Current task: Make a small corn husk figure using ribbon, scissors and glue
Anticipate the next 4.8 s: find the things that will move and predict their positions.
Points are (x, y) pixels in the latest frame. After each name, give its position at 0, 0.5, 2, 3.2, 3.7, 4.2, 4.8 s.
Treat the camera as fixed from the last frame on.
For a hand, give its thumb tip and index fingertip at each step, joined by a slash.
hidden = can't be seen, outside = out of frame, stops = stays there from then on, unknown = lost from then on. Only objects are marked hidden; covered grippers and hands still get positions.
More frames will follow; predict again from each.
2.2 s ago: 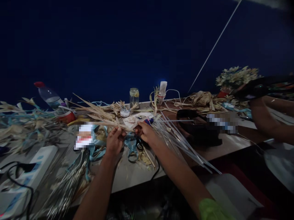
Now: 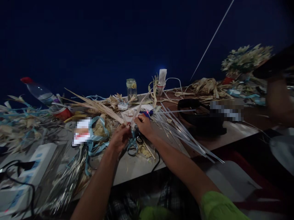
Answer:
small corn husk strip: (136, 115) (135, 117) (124, 113) hidden hidden (125, 114) (125, 114)
black-handled scissors: (138, 136) (138, 136) (138, 136) (138, 136) (137, 134) (140, 127) (135, 125)
left hand: (131, 127)/(130, 124) (134, 128)/(130, 130) (129, 125)/(124, 128) unknown
right hand: (134, 117)/(138, 123) (134, 118)/(138, 124) (142, 110)/(143, 116) (138, 131)/(140, 131) (139, 138)/(141, 131) (141, 131)/(140, 127) (132, 132)/(129, 125)

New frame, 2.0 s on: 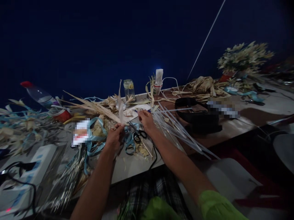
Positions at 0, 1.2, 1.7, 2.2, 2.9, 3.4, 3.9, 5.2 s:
small corn husk strip: (121, 113) hidden hidden (122, 115) (122, 114) (125, 114) hidden (120, 122)
black-handled scissors: (137, 133) (137, 133) (134, 134) (137, 127) (132, 125) stops
right hand: (139, 110)/(140, 116) (135, 131)/(138, 130) (136, 137)/(138, 131) (138, 130)/(137, 127) (129, 131)/(127, 125) stops

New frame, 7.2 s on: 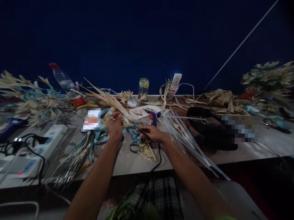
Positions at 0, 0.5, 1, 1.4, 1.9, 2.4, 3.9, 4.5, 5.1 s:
small corn husk strip: (117, 116) (119, 116) (118, 116) (119, 118) (121, 119) (125, 120) (139, 121) (140, 122) (141, 121)
black-handled scissors: (140, 130) (140, 130) (142, 127) (141, 126) (138, 127) (134, 124) (146, 128) stops
left hand: (122, 114)/(120, 113) (125, 116)/(122, 114) (125, 115)/(123, 114) (125, 116)/(123, 117) (128, 117)/(126, 118) (129, 118)/(128, 119) (138, 122)/(139, 120) (139, 123)/(136, 121) (141, 124)/(140, 124)
right hand: (139, 136)/(136, 132) (139, 135)/(136, 132) (140, 131)/(139, 128) (143, 131)/(142, 122) (142, 132)/(143, 129) (136, 126)/(136, 124) (146, 116)/(149, 116) (143, 119)/(145, 120) (146, 115)/(148, 116)

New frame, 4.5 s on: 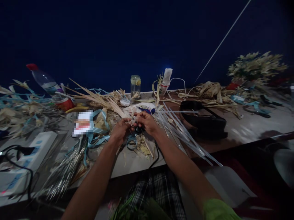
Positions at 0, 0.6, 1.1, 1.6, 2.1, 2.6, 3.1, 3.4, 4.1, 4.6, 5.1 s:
small corn husk strip: (134, 121) (135, 120) (136, 119) (124, 117) (133, 118) (133, 118) (134, 118) (135, 121) (134, 121) stops
right hand: (136, 118)/(139, 118) (140, 113)/(141, 114) (142, 112)/(144, 112) (145, 110)/(147, 111) (141, 113)/(142, 113) (138, 116)/(139, 117) (138, 115)/(140, 116) (138, 116)/(139, 117) (136, 117)/(137, 118) (139, 116)/(141, 117) (137, 118)/(138, 116)

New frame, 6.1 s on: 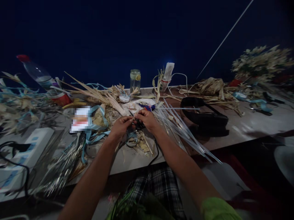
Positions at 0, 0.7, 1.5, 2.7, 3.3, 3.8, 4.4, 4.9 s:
right hand: (134, 115)/(136, 117) (134, 115)/(136, 118) (136, 116)/(133, 110) (134, 117)/(135, 118) (136, 116)/(136, 117) (135, 116)/(135, 117) (135, 114)/(135, 115) (135, 115)/(137, 118)

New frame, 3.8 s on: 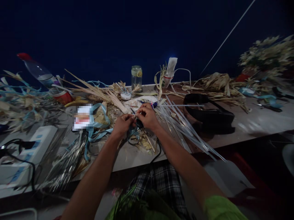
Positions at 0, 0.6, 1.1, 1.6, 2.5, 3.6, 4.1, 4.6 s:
small corn husk strip: (135, 116) (135, 114) (135, 115) (135, 115) (131, 114) (125, 113) stops
left hand: (137, 117)/(135, 118) (135, 115)/(134, 116) (137, 117)/(137, 117) (138, 117)/(136, 119) (132, 114)/(131, 115) (125, 110)/(124, 112) stops
right hand: (137, 114)/(137, 114) (137, 111)/(137, 113) (137, 112)/(138, 115) (137, 113)/(138, 115) (138, 112)/(138, 113) (153, 106)/(149, 104) (152, 109)/(157, 113) (149, 105)/(151, 110)

